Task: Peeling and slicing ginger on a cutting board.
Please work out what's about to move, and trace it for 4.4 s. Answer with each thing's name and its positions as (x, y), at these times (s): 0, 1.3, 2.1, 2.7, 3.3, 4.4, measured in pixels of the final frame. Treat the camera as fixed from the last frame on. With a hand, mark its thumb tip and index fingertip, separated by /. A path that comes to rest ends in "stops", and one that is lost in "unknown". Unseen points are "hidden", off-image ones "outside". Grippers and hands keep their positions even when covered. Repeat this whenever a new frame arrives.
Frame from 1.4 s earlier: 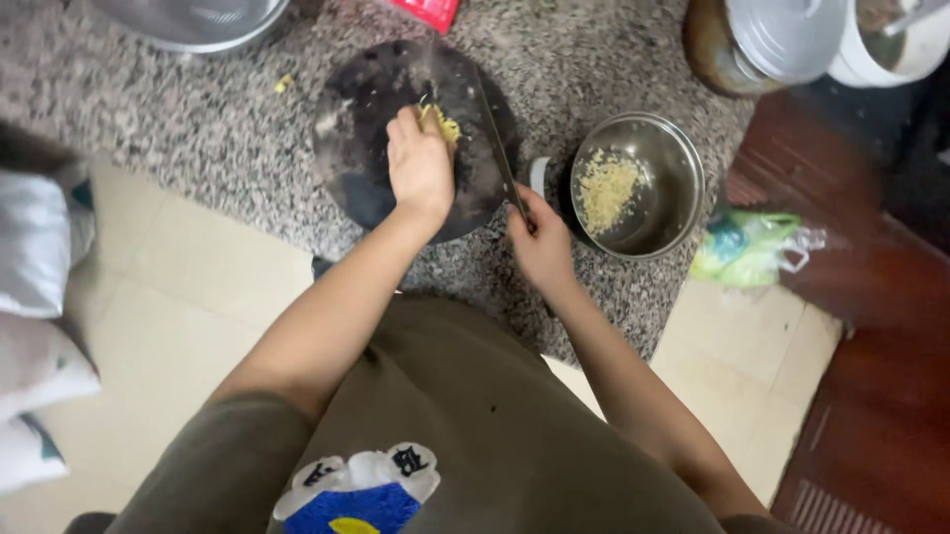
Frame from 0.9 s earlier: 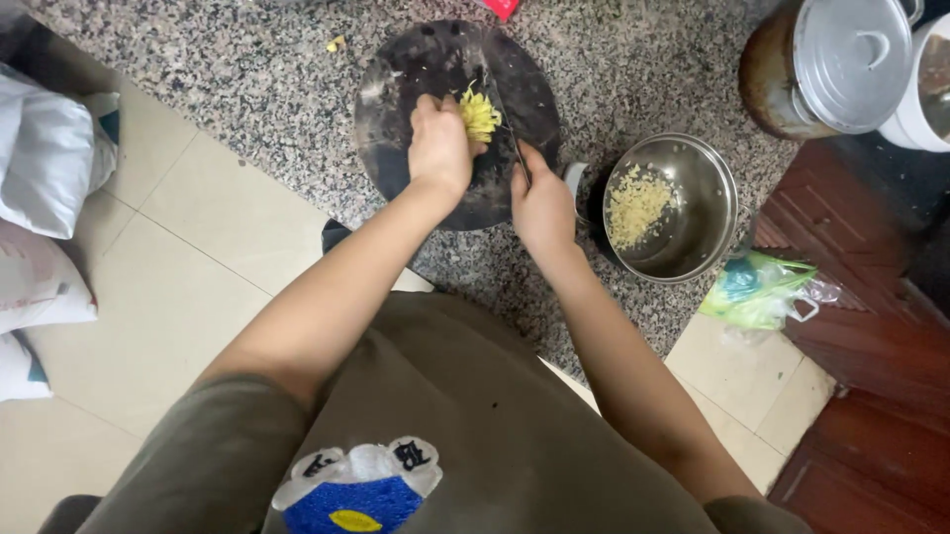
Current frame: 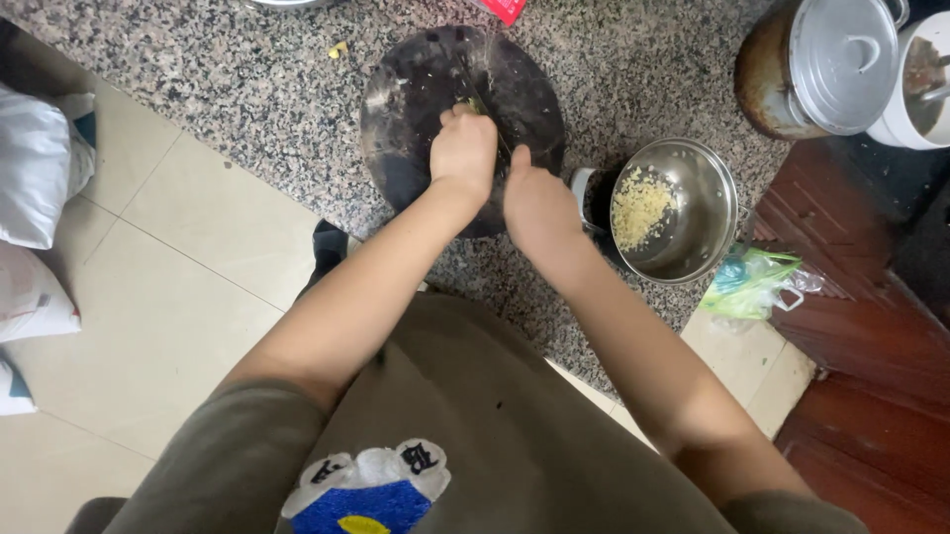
large knife with wooden handle: (502, 139) (473, 97) (468, 102) (461, 105) stops
left hand: (469, 139)/(467, 135) (478, 141)/(463, 137) (476, 149)/(461, 142) (465, 139)/(452, 137) (457, 139)/(450, 134) (448, 135)/(445, 135)
right hand: (523, 180)/(526, 163) (488, 166)/(494, 160) (483, 165)/(490, 159) (477, 169)/(486, 154) (476, 171)/(481, 161) (470, 165)/(480, 139)

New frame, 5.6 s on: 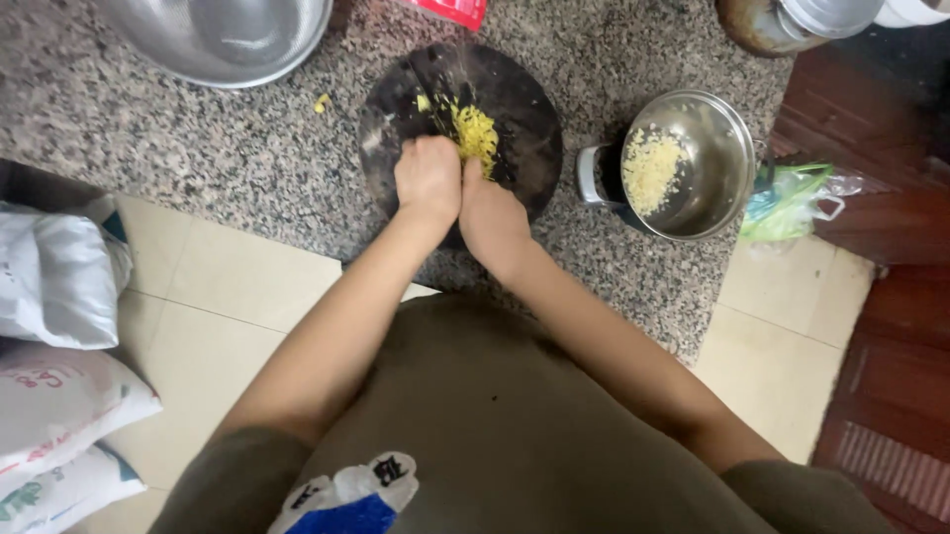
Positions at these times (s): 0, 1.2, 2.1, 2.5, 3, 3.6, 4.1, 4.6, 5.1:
large knife with wooden handle: (450, 131) (451, 128) (481, 170) (504, 219) (521, 162) (516, 156) (520, 220) (492, 243) (456, 215)
bunch of yellow ginger shreds: (473, 135) (474, 135) (474, 135) (474, 135) (474, 135) (474, 135) (474, 135) (467, 153) (460, 149)
left hand: (440, 160)/(440, 162) (386, 167)/(393, 168) (488, 205)/(520, 162) (470, 195)/(498, 152) (405, 110)/(406, 93) (375, 134)/(364, 76) (434, 177)/(423, 105) (467, 176)/(451, 103) (468, 193)/(450, 104)
right hand: (471, 187)/(474, 176) (461, 181)/(477, 175) (493, 214)/(520, 200) (504, 262)/(533, 247) (536, 217)/(541, 177) (535, 215)/(530, 174) (512, 261)/(513, 261) (475, 271)/(468, 285) (434, 236)/(430, 256)

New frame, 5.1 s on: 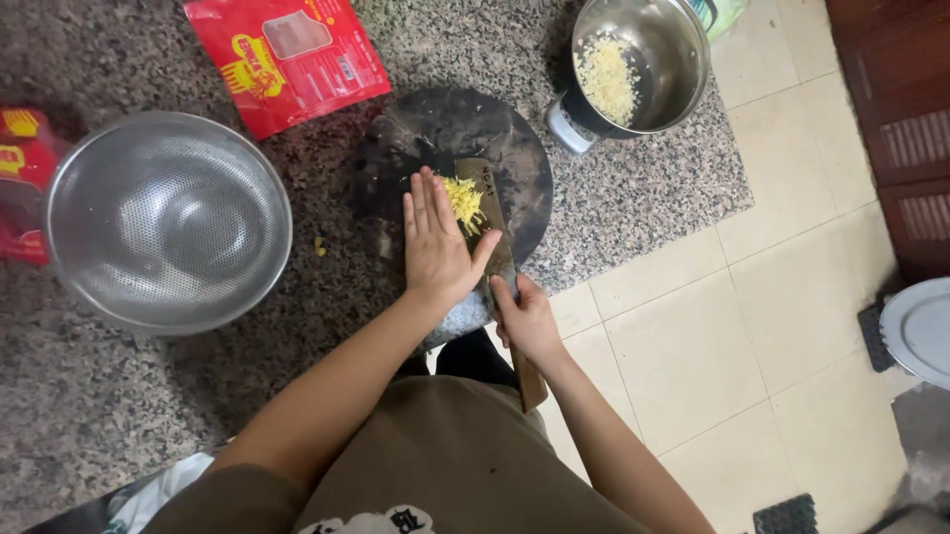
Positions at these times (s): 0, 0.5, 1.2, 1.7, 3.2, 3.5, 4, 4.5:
large knife with wooden handle: (496, 252) (480, 253) (598, 191) (734, 104) (817, 70) (728, 78) (500, 180) (562, 205)
bunch of yellow ginger shreds: (462, 202) (457, 201) (568, 114) (647, 48) hidden (606, 70) stops
left hand: (495, 232)/(430, 176) (498, 235)/(431, 176) (624, 151)/(560, 69) (721, 89)/(689, 26) (706, 54)/(685, 4) (629, 114)/(602, 69) (461, 261)/(406, 246) (469, 263)/(416, 234)
right hand: (493, 282)/(501, 299) (477, 288)/(478, 303) (590, 222)/(593, 242) (743, 130)/(737, 127) (817, 117)/(813, 119) (749, 136)/(732, 122) (547, 188)/(516, 169) (594, 227)/(597, 241)

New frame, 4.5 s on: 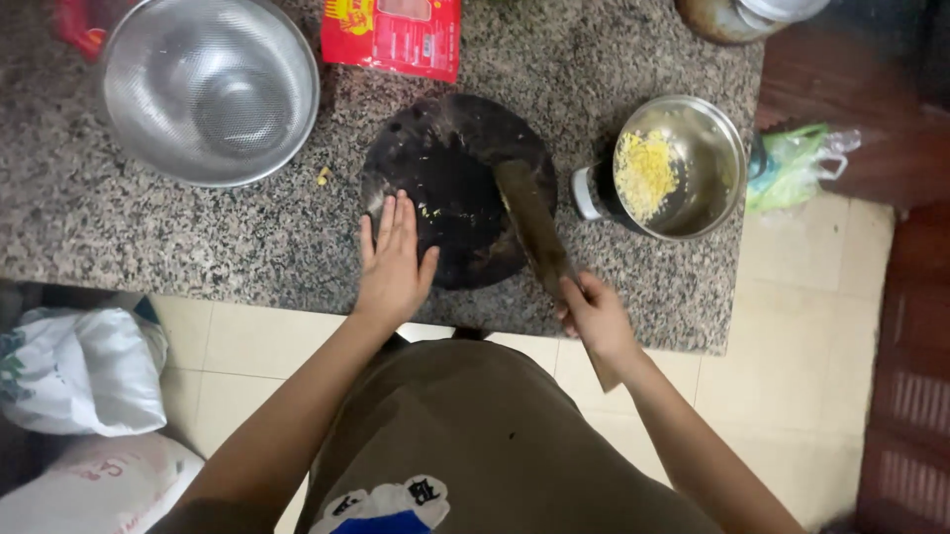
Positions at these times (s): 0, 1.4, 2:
large knife with wooden handle: (543, 249) (701, 266) (815, 287)
left hand: (434, 251)/(402, 200) (688, 255)/(738, 210) (685, 166)/(740, 144)
right hand: (561, 283)/(557, 297) (704, 293)/(692, 299) (802, 320)/(786, 333)

